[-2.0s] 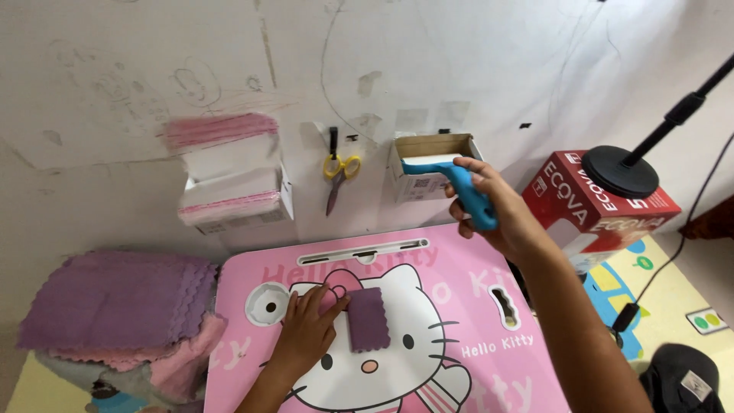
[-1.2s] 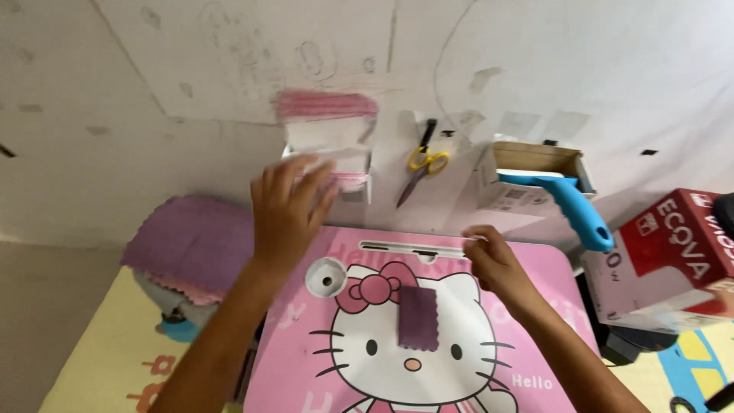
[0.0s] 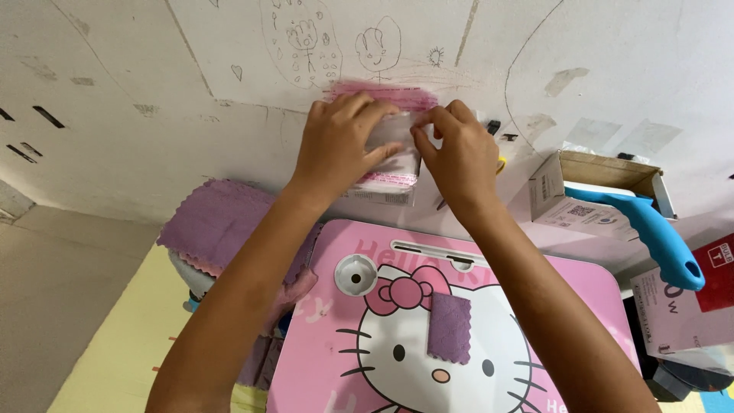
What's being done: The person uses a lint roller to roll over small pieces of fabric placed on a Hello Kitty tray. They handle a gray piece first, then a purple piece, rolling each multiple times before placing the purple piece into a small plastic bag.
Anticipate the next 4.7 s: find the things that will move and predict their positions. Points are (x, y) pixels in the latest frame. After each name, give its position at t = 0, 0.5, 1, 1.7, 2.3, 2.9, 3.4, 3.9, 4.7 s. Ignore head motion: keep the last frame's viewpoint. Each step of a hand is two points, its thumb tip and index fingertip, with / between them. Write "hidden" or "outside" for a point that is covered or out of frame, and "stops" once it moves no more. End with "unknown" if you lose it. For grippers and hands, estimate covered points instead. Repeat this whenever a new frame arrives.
folded purple cloth: (450, 328) (450, 328) (450, 328) (450, 328) (450, 328) (466, 334) (504, 301) (499, 305) (488, 321)
small clear plastic bag: (390, 135) (388, 124) (465, 145) (464, 292) (420, 316) (417, 307) (450, 321) (459, 330) (458, 325)
left hand: (398, 142)/(393, 111) (355, 94)/(358, 61) (412, 132)/(415, 101) (451, 273)/(449, 262) (412, 283)/(413, 288) (408, 276)/(409, 277) (440, 302)/(438, 299) (458, 308)/(456, 307) (461, 299)/(463, 305)
right hand: (420, 132)/(424, 126) (436, 97)/(438, 94) (507, 148)/(517, 156) (493, 295)/(492, 294) (458, 323)/(468, 296) (482, 333)/(488, 313) (512, 301)/(516, 287) (505, 303)/(509, 287) (493, 307)/(494, 296)

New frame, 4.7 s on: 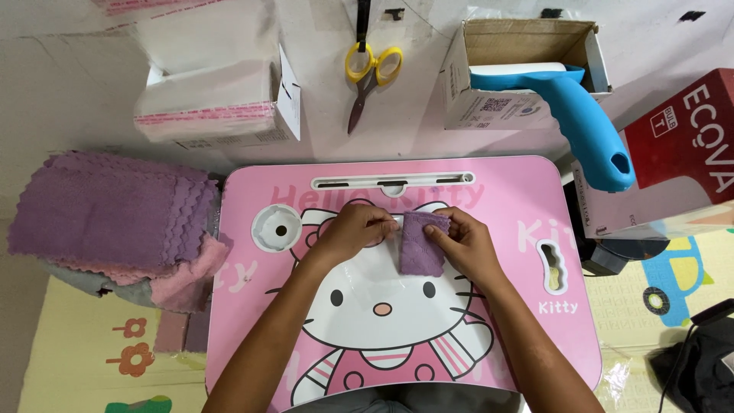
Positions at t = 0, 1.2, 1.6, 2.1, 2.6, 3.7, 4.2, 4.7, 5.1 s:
folded purple cloth: (423, 243) (413, 254) (419, 235) (409, 234) (398, 237) (393, 242) (380, 232) (395, 234) (407, 250)
small clear plastic bag: (392, 255) (392, 256) (408, 236) (402, 234) (403, 236) (406, 241) (394, 233) (395, 230) (404, 235)
left hand: (392, 228)/(396, 232) (397, 230)/(402, 229) (363, 211)/(360, 189) (372, 239)/(374, 219) (380, 252)/(376, 218) (395, 258)/(387, 222) (378, 236)/(376, 210) (365, 232)/(363, 223) (368, 223)/(379, 214)
right hand: (425, 229)/(425, 217) (420, 246)/(416, 209) (426, 231)/(429, 204) (428, 238)/(432, 208) (413, 248)/(423, 214) (412, 246)/(417, 214) (435, 220)/(429, 198) (427, 226)/(425, 222) (426, 214)/(419, 216)

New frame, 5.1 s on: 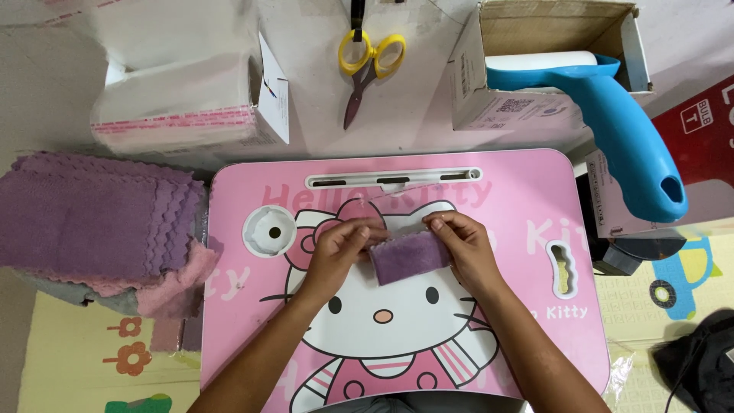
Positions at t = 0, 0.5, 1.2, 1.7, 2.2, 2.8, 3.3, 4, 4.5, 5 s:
folded purple cloth: (409, 257) (407, 248) (403, 248) (404, 248) (405, 251) (403, 252) (397, 245) (398, 230) (396, 262) (334, 303)
small clear plastic bag: (406, 241) (405, 230) (403, 237) (404, 245) (405, 250) (403, 251) (397, 245) (398, 230) (396, 262) (334, 303)
left hand: (367, 229)/(380, 218) (370, 233)/(379, 226) (366, 229)/(374, 218) (369, 238)/(373, 227) (369, 237)/(370, 239) (377, 251)/(375, 216) (370, 254)/(367, 203) (413, 276)/(401, 241) (374, 282)/(370, 263) (298, 325)/(301, 303)
right hand: (431, 218)/(423, 219) (434, 224)/(419, 216) (436, 223)/(423, 211) (436, 227)/(425, 212) (441, 234)/(439, 237) (447, 237)/(438, 231) (424, 250)/(416, 218) (426, 266)/(413, 230) (425, 282)/(419, 238) (359, 298)/(351, 263)

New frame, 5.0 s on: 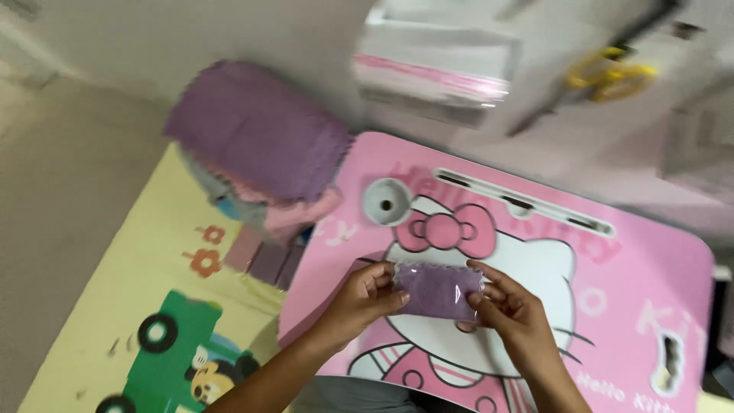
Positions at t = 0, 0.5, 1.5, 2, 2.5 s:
folded purple cloth: (437, 291) (242, 290) (236, 288) (237, 287) (224, 291)
small clear plastic bag: (437, 291) (240, 291) (236, 288) (237, 287) (224, 291)
left hand: (408, 296)/(411, 278) (220, 308)/(223, 295) (219, 285)/(215, 277) (221, 279)/(214, 275) (198, 262)/(190, 253)
right hand: (470, 298)/(466, 262) (360, 279)/(355, 246) (364, 261)/(359, 233) stops

